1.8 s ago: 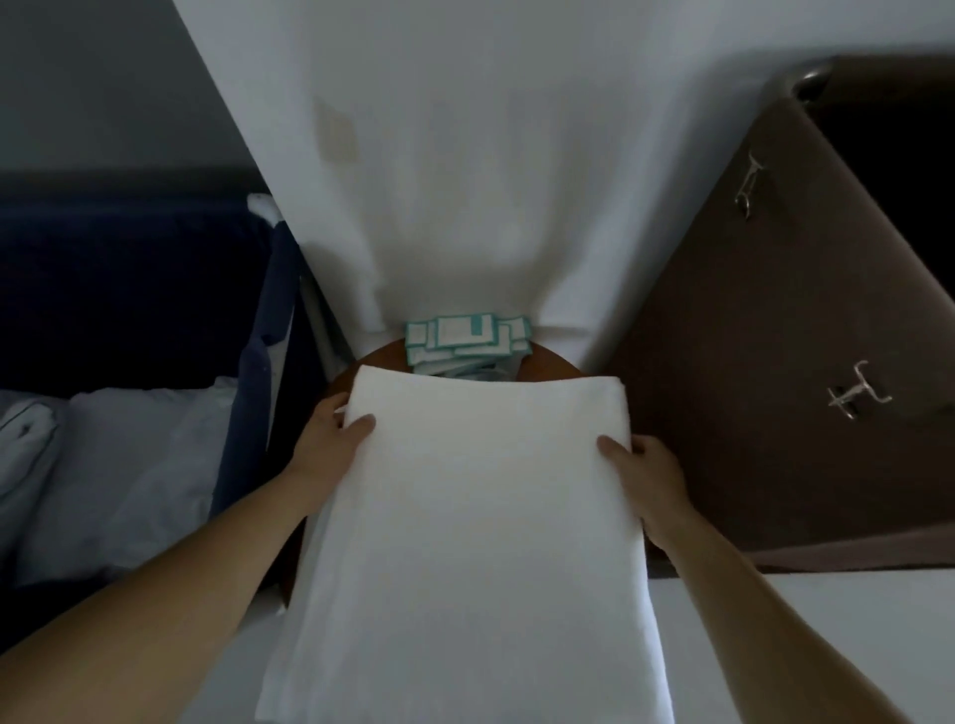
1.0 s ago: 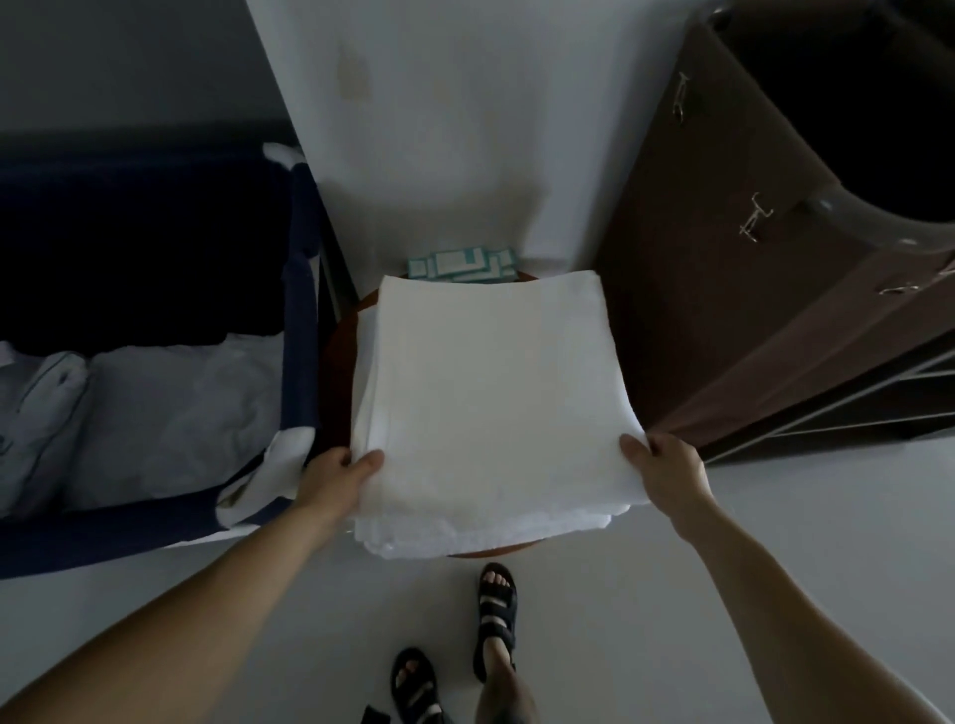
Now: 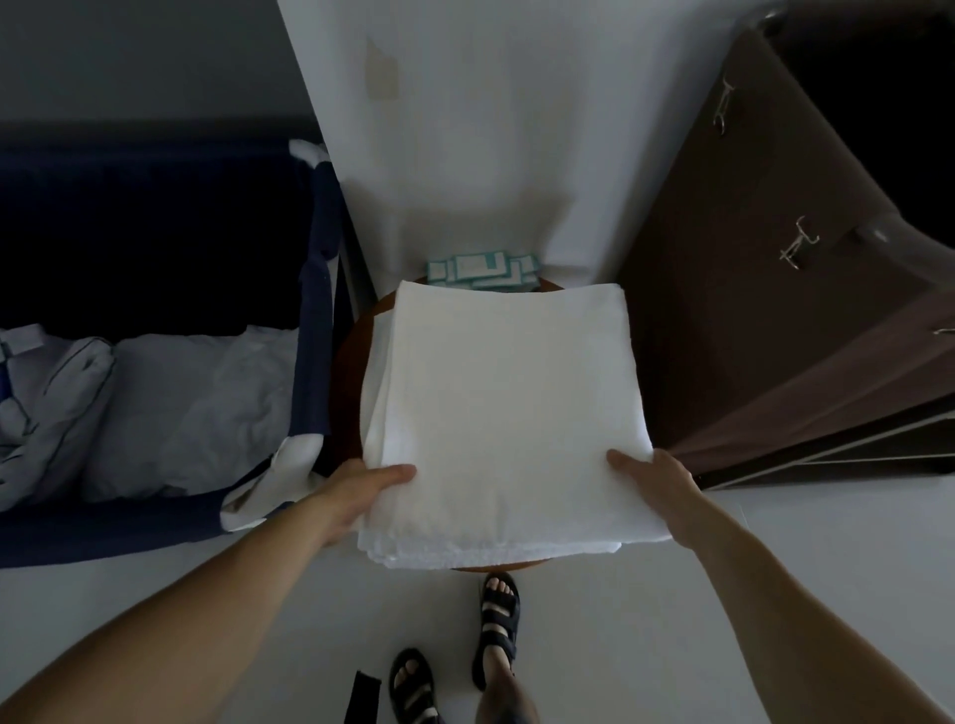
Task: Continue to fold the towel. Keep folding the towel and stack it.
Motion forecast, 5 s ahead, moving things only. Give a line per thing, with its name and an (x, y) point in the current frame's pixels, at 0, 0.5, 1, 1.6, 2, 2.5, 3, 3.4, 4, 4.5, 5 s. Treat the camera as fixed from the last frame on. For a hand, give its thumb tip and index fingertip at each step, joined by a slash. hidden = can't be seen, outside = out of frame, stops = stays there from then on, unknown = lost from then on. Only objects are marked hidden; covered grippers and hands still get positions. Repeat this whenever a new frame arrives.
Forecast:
white towel: (513, 418) (509, 413) (513, 419) (510, 283) (498, 421) stops
left hand: (416, 470)/(400, 473) (411, 469)/(385, 481) (413, 467)/(398, 481) (360, 235)/(360, 241) (388, 475)/(377, 479) (376, 463)/(365, 480) (444, 453)/(412, 396) (466, 473)/(444, 417) (459, 329)/(426, 292) (458, 342)/(424, 309) (461, 396)/(428, 361)
right hand: (609, 451)/(628, 459) (615, 449)/(631, 450) (608, 453)/(626, 455) (674, 220)/(685, 221) (604, 449)/(624, 459) (618, 448)/(635, 465) (553, 435)/(581, 385) (539, 449)/(562, 402) (532, 326)/(553, 291) (526, 343)/(547, 307) (521, 390)/(537, 348)

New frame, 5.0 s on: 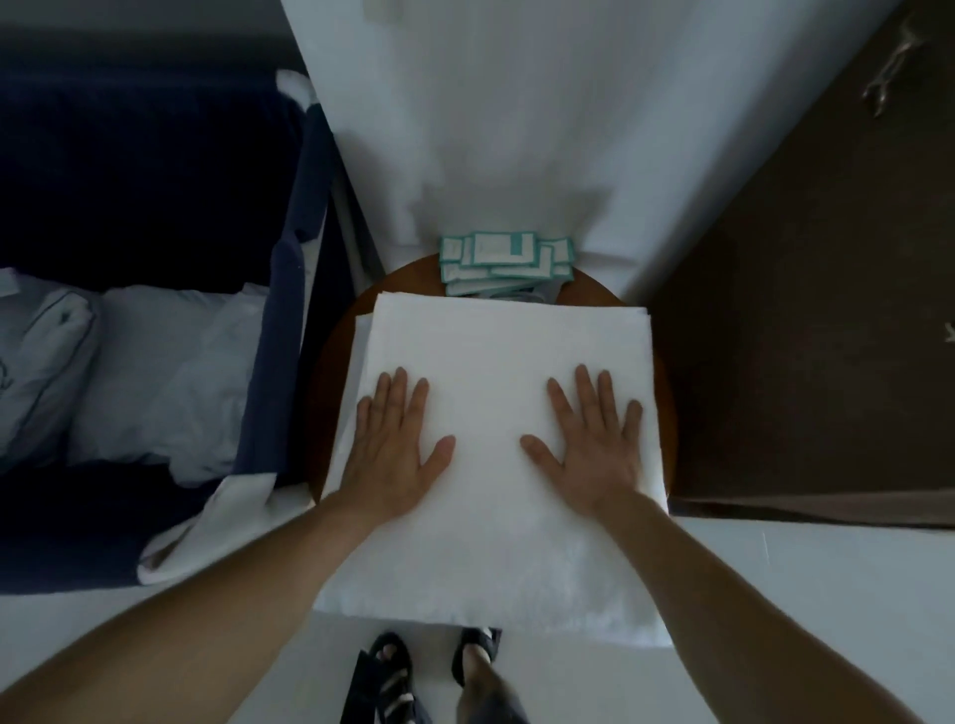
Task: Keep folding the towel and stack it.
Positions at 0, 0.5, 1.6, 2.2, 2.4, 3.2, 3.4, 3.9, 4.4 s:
white towel: (201, 388) (201, 388) (201, 388) (201, 388) (201, 388) (177, 353) (109, 313) outside outside
left hand: (450, 437)/(419, 377) (436, 555)/(409, 468) (282, 384)/(222, 300) (93, 338)/(80, 313) (124, 352)/(111, 330) (137, 374)/(140, 337) (147, 366)/(106, 280) outside unknown
right hand: (528, 433)/(556, 376) (528, 554)/(566, 477) (355, 416)/(376, 323) (134, 354)/(153, 293) (173, 386)/(193, 325) (207, 354)/(195, 353) (137, 296)/(138, 291) outside (259, 156)/outside

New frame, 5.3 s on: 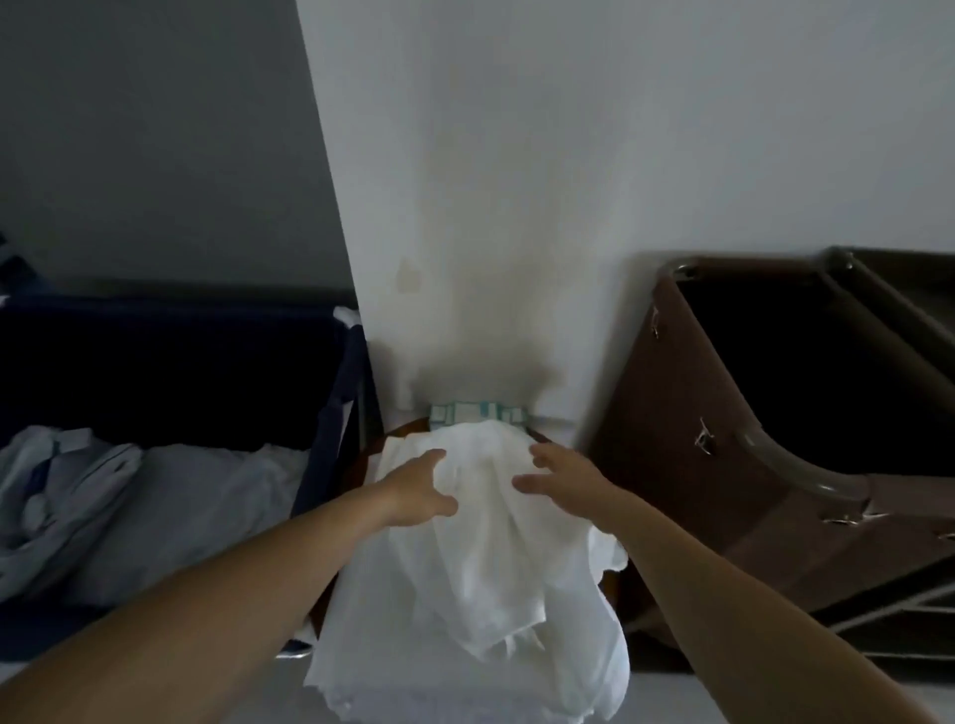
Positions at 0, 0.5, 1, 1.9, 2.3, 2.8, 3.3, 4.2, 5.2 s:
white towel: (492, 537) (519, 551) (499, 505) (494, 512) (491, 519) (484, 524) (472, 525) (481, 507) (499, 440)
left hand: (461, 504)/(439, 449) (512, 544)/(477, 458) (544, 431)/(518, 338) (469, 384)/(486, 386) (460, 357)/(465, 383) (425, 330)/(443, 356) (451, 303)/(463, 328) (459, 271)/(459, 297) (367, 120)/(377, 156)
right hand: (509, 483)/(529, 453) (548, 528)/(550, 513) (533, 341)/(525, 351) (482, 381)/(503, 389) (481, 419)/(483, 393) (488, 343)/(486, 357) (464, 321)/(480, 337) (495, 346)/(506, 342) (588, 296)/(586, 298)

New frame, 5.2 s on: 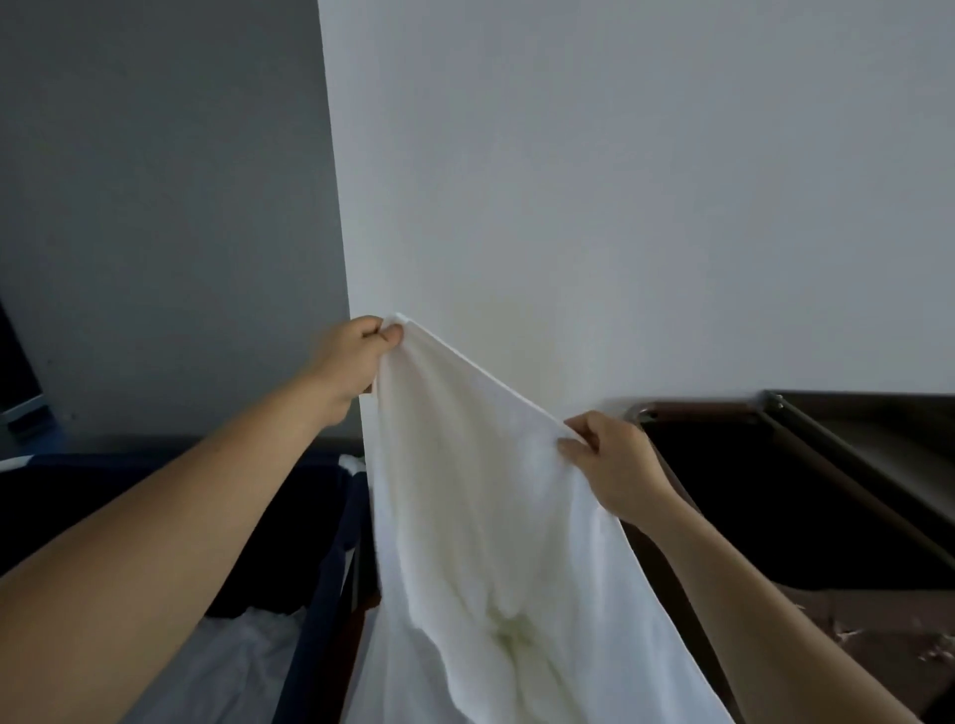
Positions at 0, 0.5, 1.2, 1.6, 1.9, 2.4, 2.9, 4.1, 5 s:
white towel: (500, 567) (471, 569) (476, 575) (470, 569) (479, 552) (448, 569) (463, 603) (447, 622) (460, 571)
left hand: (399, 327)/(404, 347) (449, 346)/(440, 381) (416, 324)/(408, 360) (310, 328)/(310, 360) (276, 305)/(289, 317) (276, 362)/(288, 385) (462, 418)/(490, 397) (477, 483)/(469, 484) (376, 385)/(367, 402)
right hand: (562, 441)/(560, 442) (510, 467)/(502, 442) (486, 494)/(491, 524) (544, 504)/(543, 505) (549, 448)/(556, 454) (576, 500)/(581, 508) (509, 449)/(505, 449) (501, 517)/(504, 518) (632, 452)/(629, 435)

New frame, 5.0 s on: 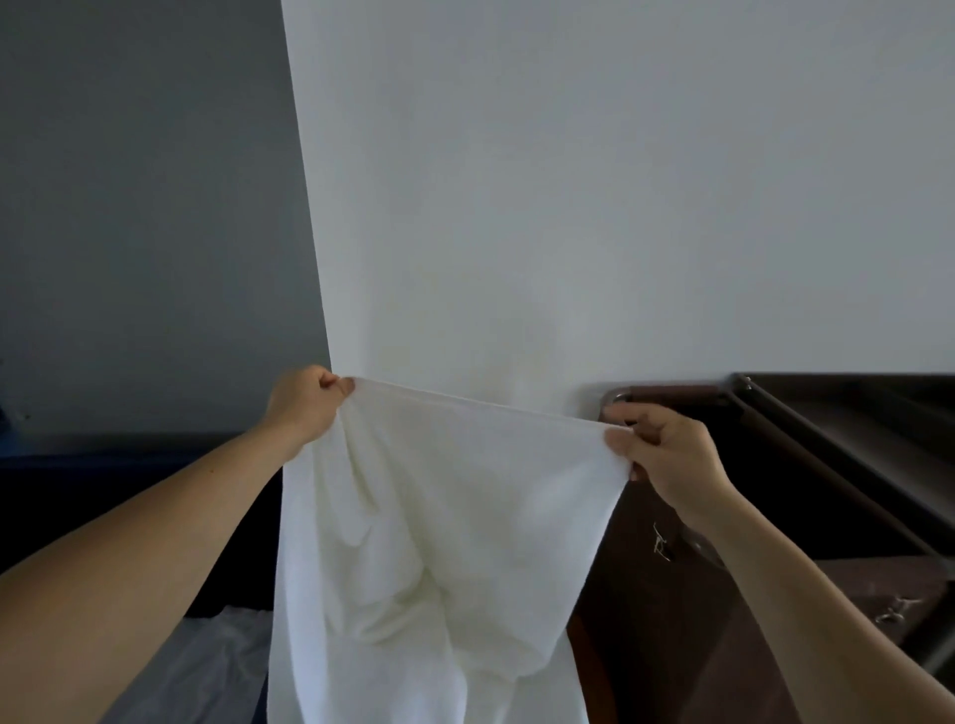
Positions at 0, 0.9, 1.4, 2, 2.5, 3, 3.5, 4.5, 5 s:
white towel: (440, 560) (450, 626) (447, 630) (410, 542) (400, 527) (393, 498) (393, 433) (439, 454) (423, 377)
left hand: (351, 375)/(341, 393) (478, 433)/(478, 466) (493, 444)/(477, 457) (387, 352)/(393, 354) (315, 323)/(327, 336) (249, 314)/(254, 321) (225, 225)/(237, 244) (266, 244)/(274, 258) (204, 88)/(212, 99)
right hand: (607, 436)/(605, 419) (509, 440)/(497, 411) (499, 434)/(499, 391) (526, 439)/(512, 403) (516, 514)/(514, 487) (522, 377)/(538, 377) (560, 241)/(571, 254) (586, 261)/(599, 270) (608, 85)/(624, 79)

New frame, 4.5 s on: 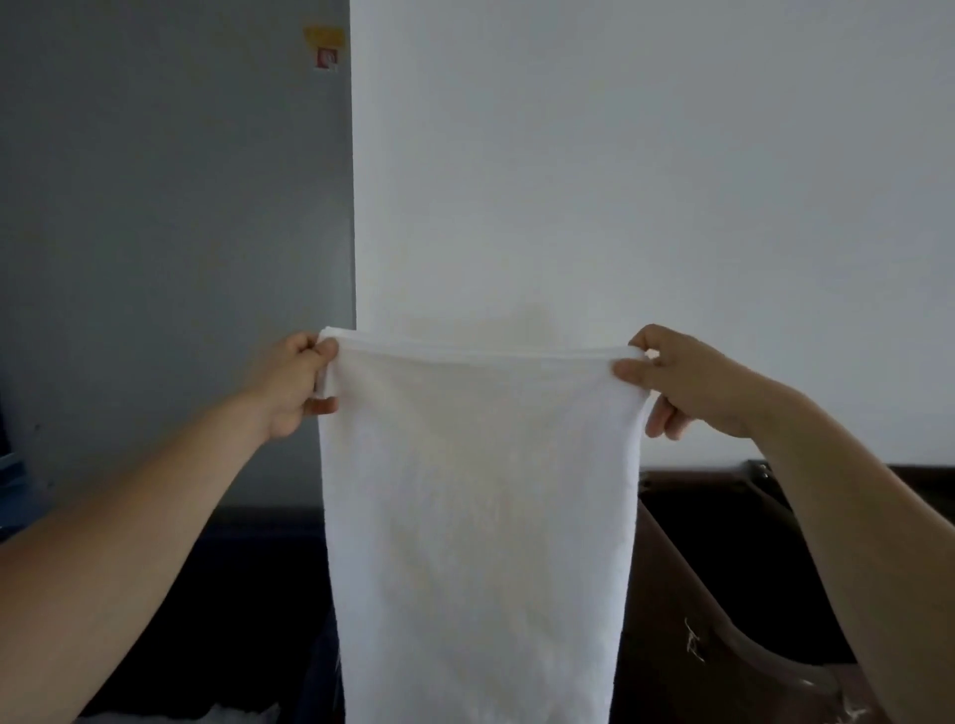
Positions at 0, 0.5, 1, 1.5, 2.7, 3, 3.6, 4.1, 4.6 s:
white towel: (482, 537) (471, 462) (451, 498) (469, 534) outside outside outside outside outside
left hand: (334, 339)/(340, 350) (307, 221)/(310, 228) (309, 283)/(316, 296) (364, 314)/(365, 325) outside outside (370, 707)/(370, 723) (387, 671)/(379, 675) outside
right hand: (616, 363)/(628, 371) (632, 230)/(645, 226) (627, 295)/(636, 293) (631, 339)/(637, 345) outside outside (569, 712)/outside (568, 666)/(577, 674) outside

